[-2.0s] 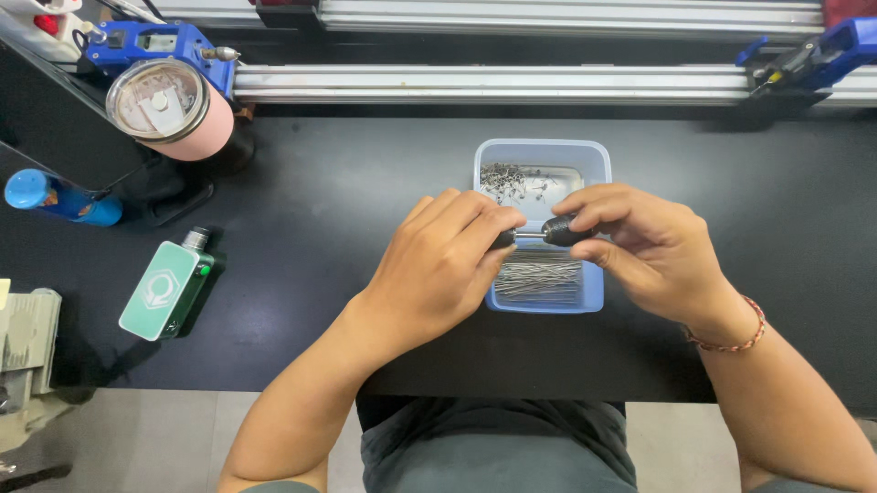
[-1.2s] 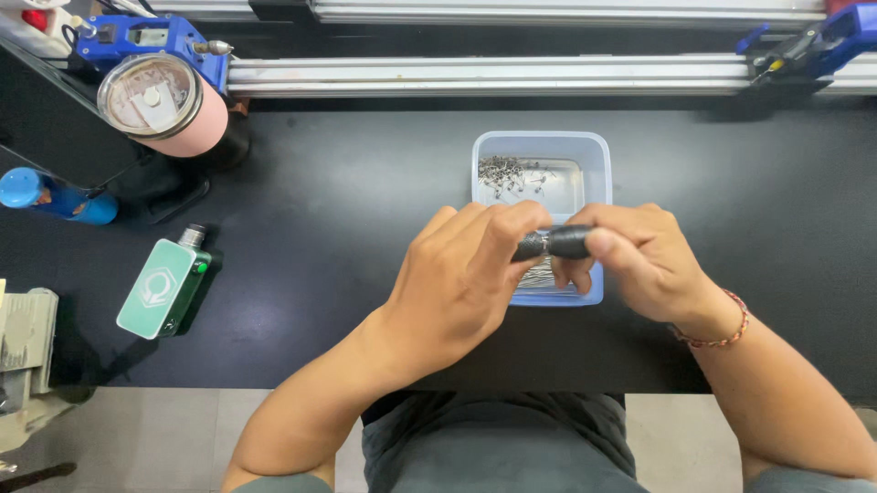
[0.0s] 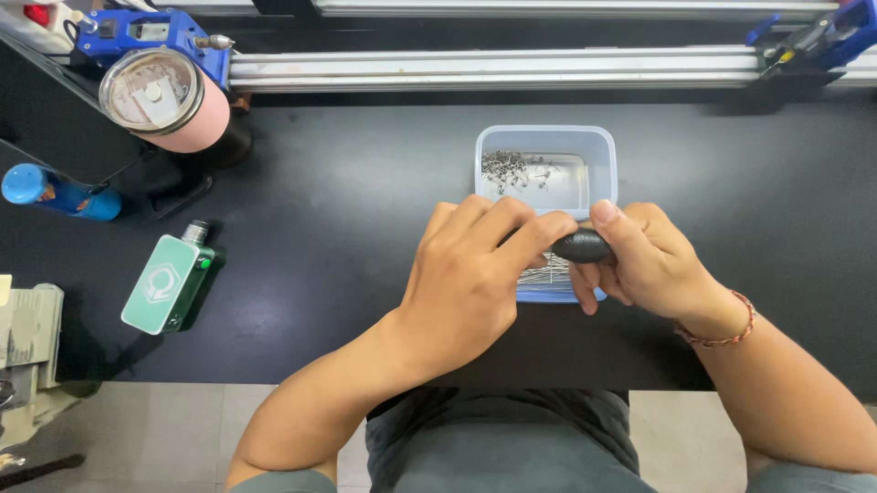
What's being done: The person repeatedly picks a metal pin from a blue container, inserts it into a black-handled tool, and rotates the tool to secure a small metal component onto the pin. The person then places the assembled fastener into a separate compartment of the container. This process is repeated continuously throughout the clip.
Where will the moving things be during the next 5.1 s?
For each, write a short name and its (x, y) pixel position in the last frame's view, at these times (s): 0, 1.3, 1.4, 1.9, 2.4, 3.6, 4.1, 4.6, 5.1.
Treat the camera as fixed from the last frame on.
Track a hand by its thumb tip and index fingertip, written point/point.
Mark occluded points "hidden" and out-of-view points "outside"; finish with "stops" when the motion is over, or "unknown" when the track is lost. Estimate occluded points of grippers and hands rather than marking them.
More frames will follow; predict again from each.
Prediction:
black-handled tool with metal rod: (513, 238) (503, 246) (503, 245) (507, 242) (470, 206) (513, 269) (510, 229) (513, 233) (518, 240)
black oval tool cap: (581, 246) (618, 219) (585, 256) (607, 232) (630, 208) (620, 248) (595, 244) (553, 229) (564, 233)
left hand: (513, 239)/(568, 225) (538, 274)/(533, 162) (537, 269)/(535, 170) (534, 264)/(541, 189) (502, 226)/(494, 153) (536, 289)/(546, 268) (508, 231)/(515, 218) (514, 236)/(523, 215) (526, 246)/(537, 219)
right hand: (596, 204)/(600, 301) (606, 235)/(611, 208) (584, 240)/(549, 234) (568, 246)/(560, 238) (573, 198)/(586, 186) (568, 236)/(563, 250) (588, 261)/(595, 244) (572, 238)/(560, 226) (611, 234)/(567, 267)

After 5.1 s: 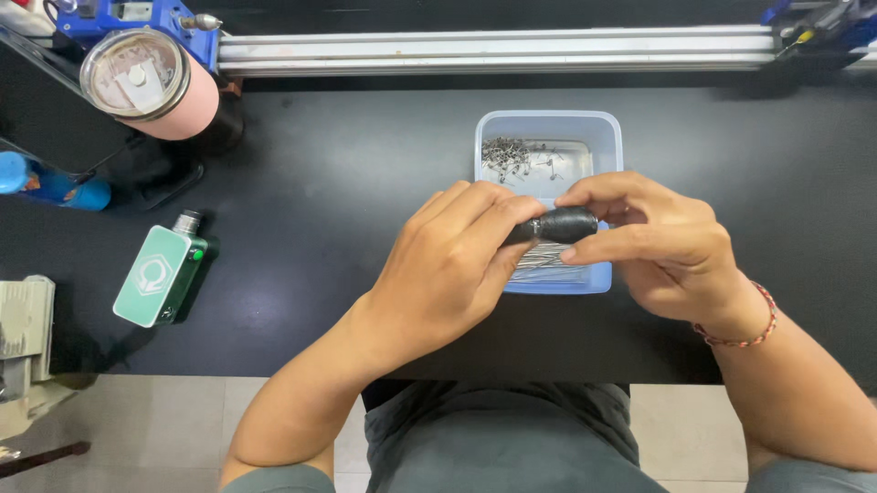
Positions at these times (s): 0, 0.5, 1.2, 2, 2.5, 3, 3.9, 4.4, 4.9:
black-handled tool with metal rod: (519, 233) (515, 228) (509, 222) (528, 228) (541, 233) (494, 175) (493, 206) (506, 272) (516, 252)
black oval tool cap: (567, 225) (593, 234) (580, 230) (593, 235) (591, 234) hidden hidden (635, 249) (608, 238)
thin metal pin: hidden (569, 278) (573, 209) hidden hidden hidden hidden hidden hidden
left hand: (528, 239)/(539, 211) (510, 231)/(577, 213) (498, 226)/(556, 210) (539, 225)/(583, 210) (509, 216)/(572, 170) (485, 178)/(511, 129) (516, 227)/(535, 164) (534, 305)/(543, 271) (536, 273)/(557, 249)
right hand: (616, 226)/(570, 261) (606, 196)/(634, 285) (597, 254)/(605, 189) (619, 198)/(595, 289) (576, 260)/(594, 212) (554, 258)/(577, 270) (570, 253)/(589, 261) (577, 226)/(572, 252) (585, 215)/(569, 235)

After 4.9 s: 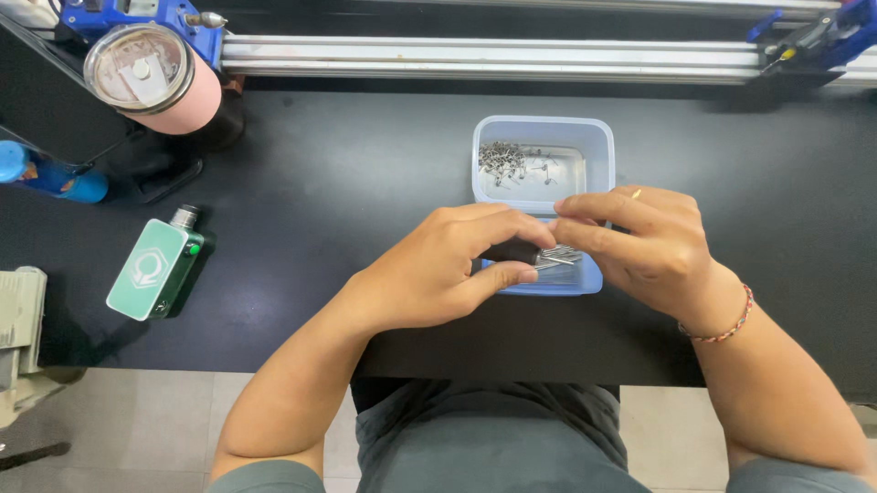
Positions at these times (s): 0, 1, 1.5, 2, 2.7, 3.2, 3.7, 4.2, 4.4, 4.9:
black-handled tool with metal rod: (511, 251) (516, 222) (515, 227) (502, 220) (543, 234) (540, 236) (551, 236) (508, 237) (511, 237) (500, 215)
black oval tool cap: (599, 239) (554, 220) (571, 225) (573, 229) (590, 235) (584, 234) (584, 236) (589, 248) (594, 263) (623, 218)
left hand: (530, 271)/(550, 248) (510, 223)/(524, 207) (528, 235)/(531, 202) (525, 214)/(548, 207) (540, 218)/(577, 173) (532, 223)/(572, 180) (514, 212)/(570, 177) (535, 269)/(548, 160) (535, 259)/(552, 177) (489, 192)/(535, 154)
right hand: (578, 217)/(561, 236) (555, 244)/(565, 229) (582, 252)/(562, 209) (573, 253)/(584, 212) (605, 197)/(597, 291) (606, 212)/(587, 286) (568, 260)/(586, 216) (586, 235)/(554, 218) (573, 238)/(549, 236) (573, 210)/(577, 183)

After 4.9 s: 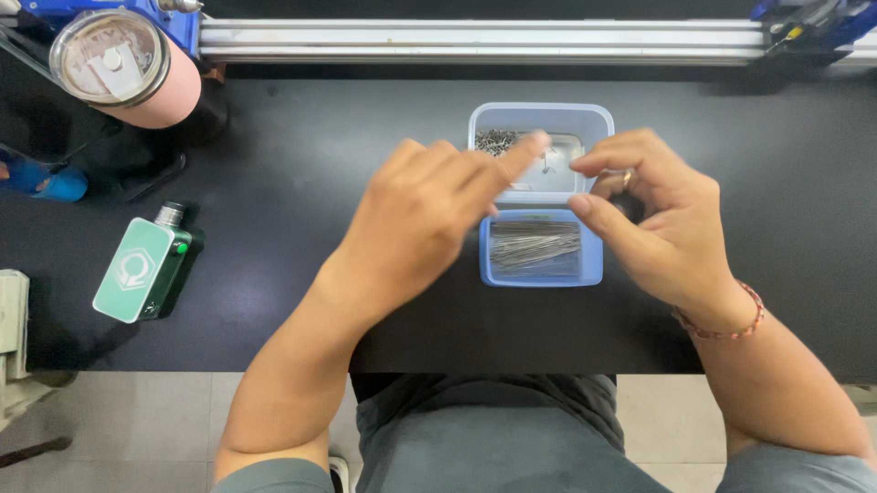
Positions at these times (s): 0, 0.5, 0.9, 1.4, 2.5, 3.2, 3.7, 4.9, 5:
black-handled tool with metal rod: (498, 207) (488, 187) (492, 215) (515, 253) (510, 211) (508, 217) (509, 221) (503, 219) (540, 227)
black oval tool cap: (626, 207) (627, 220) (628, 231) (628, 245) (553, 207) (578, 220) (581, 227) stops
left hand: (486, 182)/(534, 142) (497, 207)/(522, 135) (505, 236)/(540, 178) (546, 284)/(554, 250) (509, 216)/(524, 192) (497, 214)/(556, 197) (509, 215)/(565, 201) (520, 214)/(558, 200) (511, 203)/(557, 163)
right hand: (574, 199)/(578, 170) (564, 249)/(567, 257) (558, 244)/(569, 248) (584, 245)/(563, 247) (572, 219)/(563, 207) (604, 176)/(586, 275) (594, 180)/(605, 276) (559, 250)/(579, 210) (565, 250)/(584, 207)

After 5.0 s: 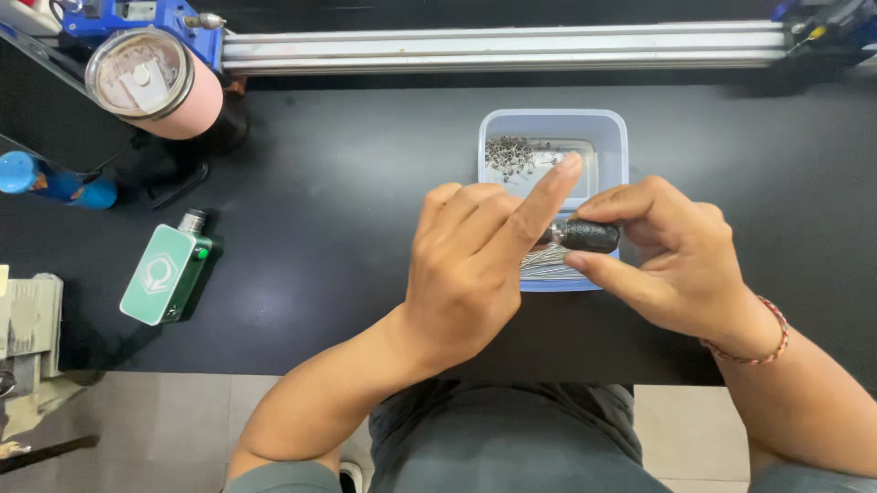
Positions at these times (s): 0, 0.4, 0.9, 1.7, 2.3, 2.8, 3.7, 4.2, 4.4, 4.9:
black-handled tool with metal rod: (545, 236) (511, 231) (522, 234) (487, 180) (502, 276) (516, 255) (525, 232) (514, 230) (505, 224) (508, 224)
black oval tool cap: (591, 236) (650, 210) (606, 266) (621, 267) (634, 268) (634, 216) (565, 224) (590, 229) stops
thin metal pin: hidden hidden hidden hidden (586, 226) (569, 235) (541, 248) (563, 277) (563, 241) hidden
left hand: (517, 212)/(561, 172) (545, 257)/(545, 151) (548, 252)/(556, 175) (488, 189)/(506, 131) (532, 303)/(540, 273) (536, 274)/(553, 251) (522, 232)/(539, 211) (510, 228)/(568, 207) (528, 217)/(557, 206) (519, 218)/(561, 210)
right hand: (575, 258)/(593, 215) (627, 226)/(668, 210) (578, 237)/(558, 233) (584, 254)/(582, 265) (573, 254)/(568, 263) (573, 208)/(560, 220) (598, 227)/(567, 246) (602, 185)/(621, 293) (590, 253)/(600, 209) (583, 258)/(598, 215)

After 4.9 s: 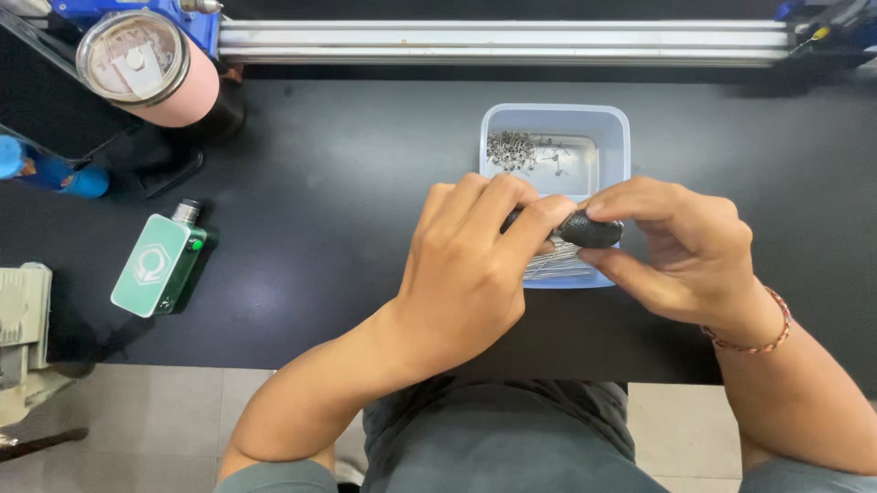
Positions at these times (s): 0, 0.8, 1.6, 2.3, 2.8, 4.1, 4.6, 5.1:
black-handled tool with metal rod: (513, 219) (519, 226) (482, 161) (513, 255) (520, 244) (538, 217) (526, 214) (524, 217)
black oval tool cap: (591, 229) (599, 236) (619, 243) (640, 249) hidden (585, 215) (597, 219) (596, 225)
left hand: (524, 213)/(567, 206) (525, 223)/(578, 214) (472, 175)/(504, 104) (544, 282)/(551, 252) (545, 267)/(550, 247) (547, 226)/(554, 199) (516, 212)/(583, 197) (517, 213)/(586, 201)
right hand: (585, 255)/(603, 212) (615, 191)/(615, 296) (544, 245)/(559, 250) (583, 230)/(577, 241) (572, 233)/(555, 236) (601, 242)/(584, 208) (612, 174)/(625, 292) (613, 179)/(617, 280)

